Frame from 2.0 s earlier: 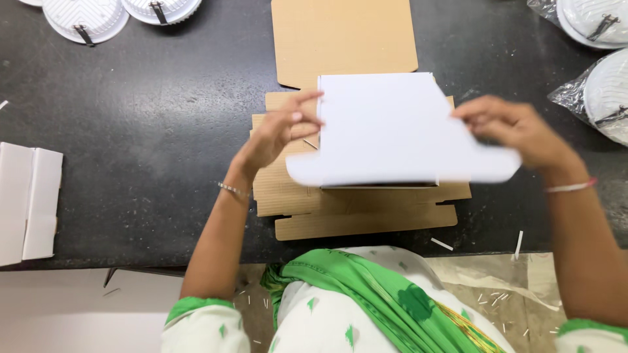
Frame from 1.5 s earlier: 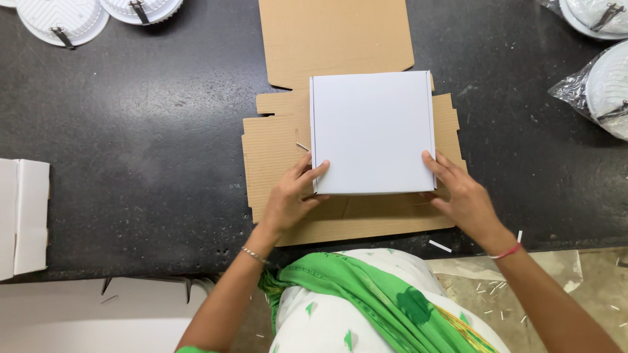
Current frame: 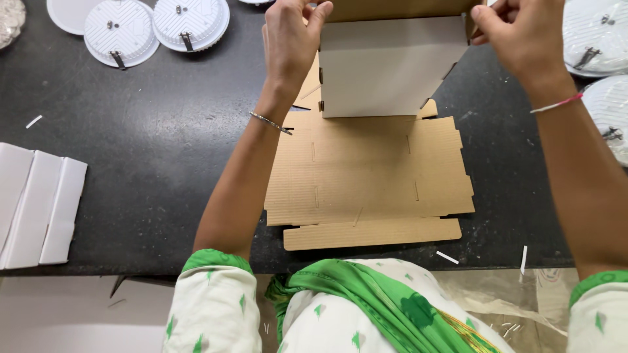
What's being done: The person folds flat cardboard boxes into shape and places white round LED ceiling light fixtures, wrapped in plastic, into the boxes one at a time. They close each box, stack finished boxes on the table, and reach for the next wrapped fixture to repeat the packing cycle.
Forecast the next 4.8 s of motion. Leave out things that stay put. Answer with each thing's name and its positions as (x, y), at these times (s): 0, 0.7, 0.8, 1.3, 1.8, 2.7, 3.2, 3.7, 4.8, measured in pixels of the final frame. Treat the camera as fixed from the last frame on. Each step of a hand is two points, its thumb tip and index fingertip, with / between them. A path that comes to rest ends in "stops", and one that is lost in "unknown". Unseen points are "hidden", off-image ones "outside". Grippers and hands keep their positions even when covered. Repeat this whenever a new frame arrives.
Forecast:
white cardboard box with light fixture: (388, 64) (389, 72) (389, 76) (392, 81) (372, 157) outside outside outside hidden
left hand: (330, 1)/(319, 2) (322, 79)/(308, 53) (323, 89)/(296, 66) (414, 224)/(422, 212) (376, 182)/(368, 177) outside outside (118, 150)/(84, 128) (477, 277)/(477, 232)
right hand: (479, 9)/(482, 19) (454, 63)/(467, 48) (454, 62)/(468, 45) (454, 56)/(468, 43) (470, 118)/(457, 136) (439, 165)/(434, 169) (440, 170)/(436, 173) (430, 168)/(429, 175) (562, 282)/(552, 280)

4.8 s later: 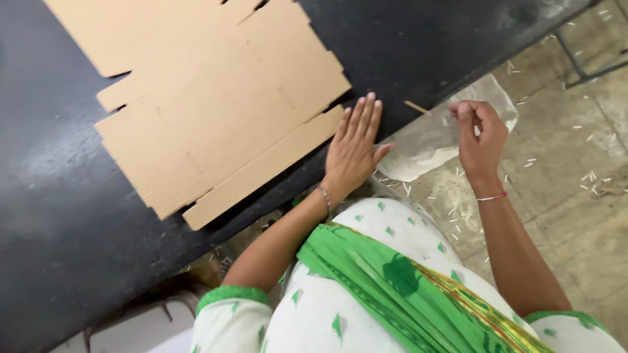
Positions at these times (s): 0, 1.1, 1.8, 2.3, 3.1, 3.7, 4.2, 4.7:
foldable brown cardboard box blank: (216, 93) (227, 91) (215, 82) (220, 90) (241, 90) (237, 85) (237, 85) (231, 93)
left hand: (394, 145)/(376, 102) (166, 180)/(143, 188) (185, 181)/(189, 169) (204, 184)/(192, 171) (176, 99)/(156, 101) (181, 77)/(154, 59) (131, 48)/(150, 57) (85, 154)/(106, 144)
right hand: (463, 105)/(456, 108) (336, 71)/(347, 40) (343, 79)/(332, 67) (328, 82)/(328, 59) (267, 21)/(257, 32) (231, 33)/outside outside/(246, 19) outside/(304, 24)

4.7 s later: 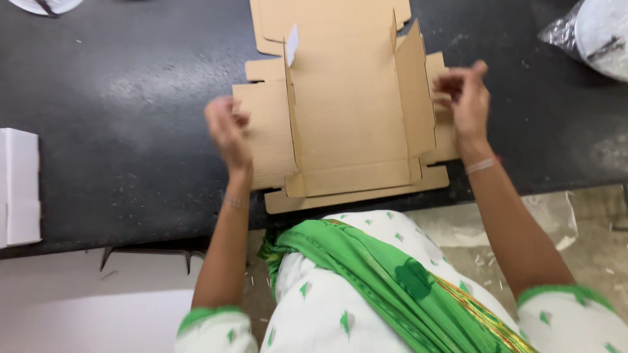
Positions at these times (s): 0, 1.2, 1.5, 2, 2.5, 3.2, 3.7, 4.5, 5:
foldable brown cardboard box blank: (348, 103) (357, 84) (354, 88) (356, 80) (367, 86) (364, 78) (367, 67) (353, 71) (347, 75)
left hand: (217, 99)/(234, 98) (249, 82)/(258, 63) (265, 5)/(288, 12) (267, 32)/(282, 37) (304, 55)/(288, 47) (299, 74)/(276, 60) (351, 129)/(342, 107) (272, 78)/(270, 47) (287, 104)/(297, 92)
right hand: (483, 63)/(443, 77) (370, 151)/(364, 146) (376, 150)/(364, 144) (376, 147)/(366, 142) (363, 165)/(339, 151) (320, 148)/(329, 117) (369, 137)/(366, 120) (399, 116)/(374, 99) (416, 115)/(403, 98)

